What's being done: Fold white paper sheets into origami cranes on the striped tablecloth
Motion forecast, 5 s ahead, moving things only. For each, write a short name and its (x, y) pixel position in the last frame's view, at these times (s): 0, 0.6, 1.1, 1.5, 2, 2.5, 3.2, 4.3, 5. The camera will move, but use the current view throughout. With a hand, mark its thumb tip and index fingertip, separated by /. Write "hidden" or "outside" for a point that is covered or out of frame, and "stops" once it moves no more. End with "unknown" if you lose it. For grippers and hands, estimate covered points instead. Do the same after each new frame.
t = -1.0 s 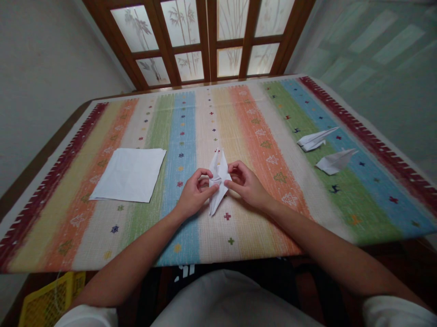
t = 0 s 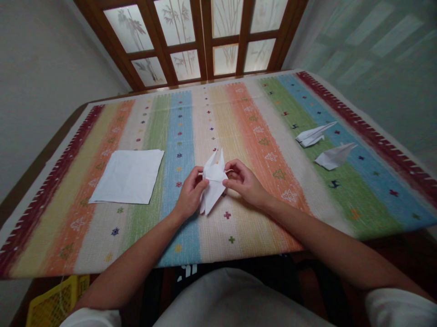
partly folded white paper crane: (214, 181) (216, 180) (216, 185) (217, 186) (221, 185) (220, 193) (226, 198) (219, 181) (223, 180)
left hand: (211, 180)/(209, 178) (209, 181)/(204, 175) (216, 180)/(206, 169) (218, 184)/(215, 177) (217, 183)/(218, 173) (221, 192)/(222, 178) (224, 196)/(229, 184) (211, 179)/(213, 179) (225, 192)/(221, 181)
right hand: (222, 183)/(227, 172) (222, 180)/(229, 173) (222, 183)/(226, 177) (224, 181)/(219, 175) (224, 179)/(225, 164) (224, 176)/(224, 174) (231, 164)/(228, 175) (229, 170)/(230, 173) (219, 186)/(218, 180)

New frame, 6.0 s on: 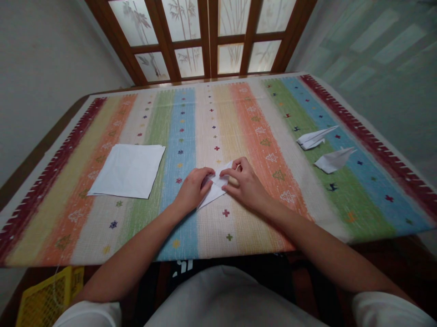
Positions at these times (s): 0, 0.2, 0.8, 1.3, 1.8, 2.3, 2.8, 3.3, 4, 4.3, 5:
left hand: (210, 182)/(216, 176) (211, 181)/(214, 180) (214, 194)/(211, 199) (203, 196)/(205, 198) (205, 192)/(212, 194) (203, 190)/(206, 194) (203, 191)/(206, 194) (203, 191)/(206, 186) (204, 187)/(206, 188) (204, 189)/(206, 190) (203, 191)/(204, 194)
right hand: (224, 184)/(221, 178) (222, 193)/(219, 191) (218, 186)/(220, 188) (217, 183)/(215, 182) (220, 188)/(224, 190) (221, 187)/(214, 186) (221, 187)/(215, 186) (222, 187)/(214, 182) (217, 182)/(215, 184) (218, 184)/(216, 185) (221, 187)/(219, 186)

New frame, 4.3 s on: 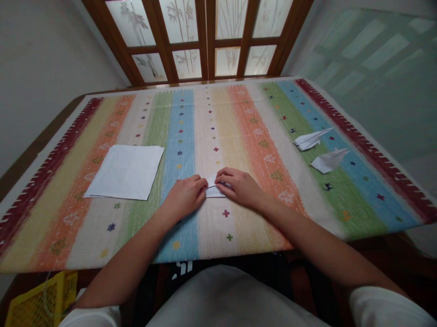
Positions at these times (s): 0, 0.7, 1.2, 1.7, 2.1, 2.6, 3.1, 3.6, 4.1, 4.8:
partly folded white paper crane: (212, 189) (214, 187) (217, 187) (222, 183) (221, 176) (216, 179) (214, 185) (215, 181) stops
left hand: (203, 190)/(206, 191) (202, 192)/(203, 195) (216, 194)/(216, 195) (214, 195)/(214, 196) (207, 182)/(209, 183) (206, 180)/(206, 170) (208, 184)/(207, 177) (208, 191)/(210, 191) (204, 194)/(211, 192) (213, 186)/(213, 178)
right hand: (217, 185)/(216, 186) (220, 188)/(219, 187) (220, 187)/(216, 184) (230, 168)/(227, 166) (241, 159)/(237, 157) (230, 181)/(225, 175) (219, 195)/(214, 193) (222, 183)/(217, 180) (221, 183)/(220, 186) (224, 178)/(222, 180)

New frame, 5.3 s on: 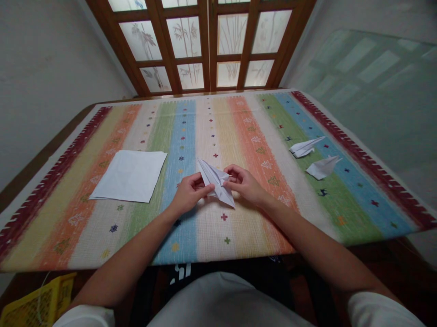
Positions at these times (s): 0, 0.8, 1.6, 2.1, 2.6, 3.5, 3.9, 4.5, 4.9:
partly folded white paper crane: (216, 183) (214, 194) (217, 193) (218, 193) (216, 193) (214, 197) stops
left hand: (216, 187)/(214, 181) (205, 191)/(215, 196) (212, 210)/(216, 201) (216, 211)/(212, 211) (212, 205)/(211, 211) (206, 210)/(206, 206) (209, 202)/(208, 203) (207, 203)/(210, 201) (210, 204)/(212, 207)
right hand: (221, 184)/(224, 177) (219, 192)/(218, 195) (226, 202)/(226, 204) (228, 201)/(227, 201) (223, 193)/(219, 190) (223, 196)/(211, 196) (222, 195)/(210, 196) (218, 191)/(215, 194) (218, 193)/(216, 197)

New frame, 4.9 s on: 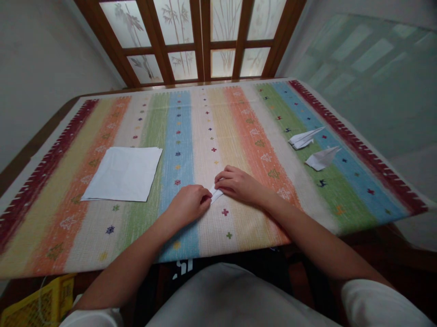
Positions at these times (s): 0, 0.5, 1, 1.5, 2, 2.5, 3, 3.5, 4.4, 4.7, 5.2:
partly folded white paper crane: (216, 193) (218, 188) (221, 184) (221, 181) (215, 177) (216, 177) (214, 172) (216, 175) stops
left hand: (209, 199)/(212, 203) (213, 194)/(214, 193) (219, 192)/(218, 189) (221, 195)/(219, 192) (212, 179)/(211, 180) (215, 181)/(213, 182) (216, 180)/(214, 179) (217, 182)/(216, 180) (211, 178)/(209, 172) (210, 180)/(212, 172) (211, 177)/(210, 172)
right hand: (218, 188)/(215, 192) (224, 189)/(213, 185) (223, 188)/(211, 173) (225, 187)/(232, 180) (220, 182)/(225, 182) (215, 179)/(223, 179) (217, 175)/(221, 177) (216, 178)/(218, 177) (219, 175)/(220, 176) (221, 180)/(215, 175) (220, 175)/(216, 175)

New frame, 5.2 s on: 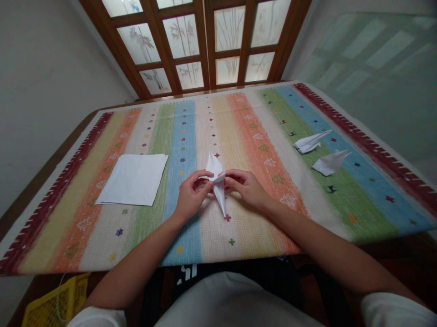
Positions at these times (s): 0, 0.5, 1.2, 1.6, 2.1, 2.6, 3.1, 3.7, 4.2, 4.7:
left hand: (214, 182)/(213, 178) (215, 182)/(211, 183) (216, 181)/(216, 179) (218, 185)/(217, 194) (224, 188)/(222, 192) (223, 186)/(213, 182) (218, 183)/(216, 184) (217, 183)/(217, 179) (216, 184)/(215, 176) (214, 181)/(214, 177)
right hand: (223, 180)/(219, 180) (219, 182)/(228, 175) (220, 192)/(210, 181) (226, 186)/(220, 181) (220, 187)/(222, 185) (219, 186)/(224, 184) (221, 188)/(222, 180) (221, 183)/(223, 178) (220, 185)/(219, 178) (220, 192)/(220, 174)

